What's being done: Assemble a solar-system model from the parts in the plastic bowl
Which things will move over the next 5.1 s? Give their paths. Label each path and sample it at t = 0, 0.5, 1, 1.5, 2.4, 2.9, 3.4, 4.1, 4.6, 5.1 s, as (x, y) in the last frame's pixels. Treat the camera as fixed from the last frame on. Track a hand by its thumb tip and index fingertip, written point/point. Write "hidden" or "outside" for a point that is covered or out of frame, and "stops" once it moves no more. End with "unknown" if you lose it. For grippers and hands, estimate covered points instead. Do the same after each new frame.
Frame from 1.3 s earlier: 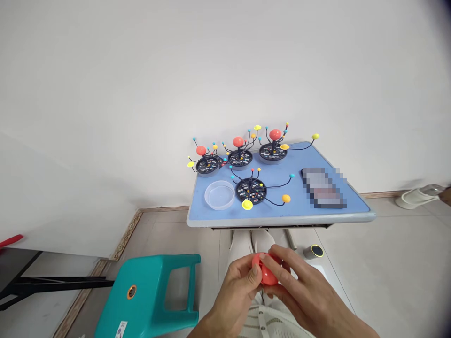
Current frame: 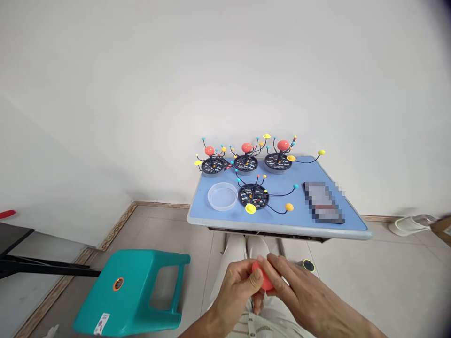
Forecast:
red plastic sun ball (two halves): (262, 275) (263, 258) (258, 259) (268, 273) (276, 240) (264, 208) (260, 178) stops
left hand: (262, 264)/(270, 289) (252, 246)/(267, 267) (243, 244)/(260, 272) (258, 269)/(268, 244) (279, 251)/(270, 226) (267, 216)/(264, 202) (234, 195)/(243, 196) (252, 192)/(254, 185) (254, 190)/(257, 185) (254, 190)/(259, 190)
right hand: (286, 281)/(256, 261) (273, 273)/(264, 241) (267, 270)/(253, 259) (287, 291)/(277, 252) (282, 248)/(269, 227) (263, 207)/(253, 202) (256, 175)/(259, 181) (253, 179)/(259, 178) stops

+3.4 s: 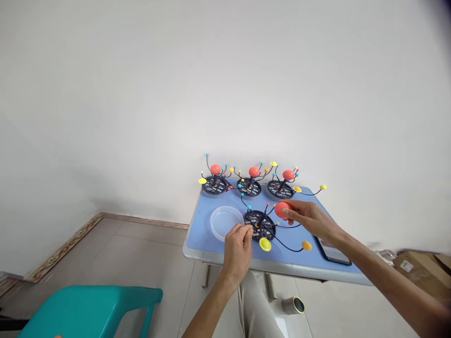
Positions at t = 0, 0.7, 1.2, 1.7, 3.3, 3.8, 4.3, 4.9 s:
red plastic sun ball (two halves): (283, 210) (275, 212) (275, 212) (273, 211) (268, 211) stops
left hand: (251, 227)/(258, 228) (263, 222)/(264, 213) (264, 220)/(266, 213) stops
right hand: (281, 208)/(278, 213) (271, 210)/(272, 208) (271, 212)/(272, 206) (269, 210)/(272, 206) (269, 213)/(265, 214) (277, 212)/(269, 214) (272, 213)/(270, 215) (267, 216)/(269, 213)

